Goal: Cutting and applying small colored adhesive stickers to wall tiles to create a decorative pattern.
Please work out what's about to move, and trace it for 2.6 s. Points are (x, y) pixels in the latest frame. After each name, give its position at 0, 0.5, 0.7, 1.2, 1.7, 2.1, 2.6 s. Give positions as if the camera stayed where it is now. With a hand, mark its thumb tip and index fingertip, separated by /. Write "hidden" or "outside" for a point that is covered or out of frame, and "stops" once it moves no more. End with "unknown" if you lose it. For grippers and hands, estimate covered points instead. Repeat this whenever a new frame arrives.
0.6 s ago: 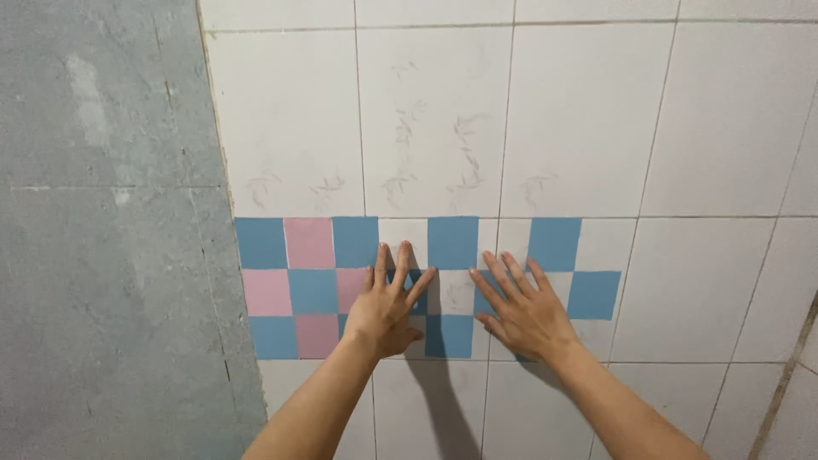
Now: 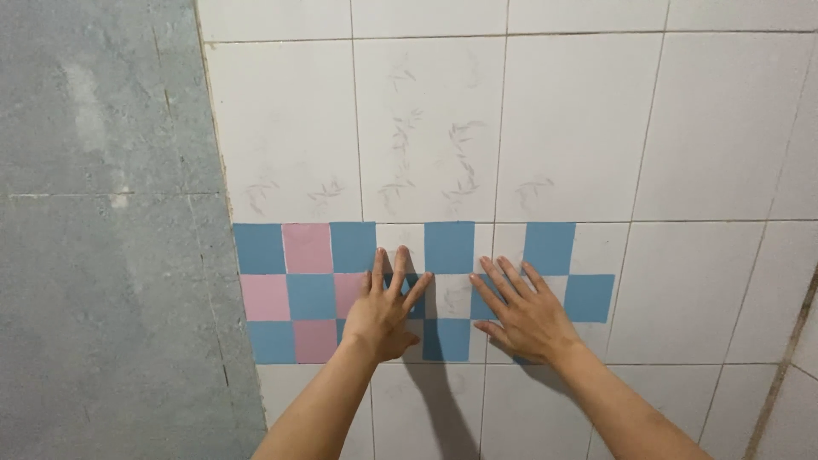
left hand: (414, 342)/(425, 273) (413, 344)/(422, 276) (416, 346)/(421, 277) (418, 340)/(422, 272) (427, 327)/(430, 260) (450, 304)/(442, 239) (449, 295)/(445, 226)
right hand: (474, 322)/(472, 276) (475, 315)/(473, 279) (488, 313)/(478, 281) (480, 314)/(469, 275) (470, 308)/(462, 266) (455, 282)/(452, 242) (461, 275)/(458, 232)

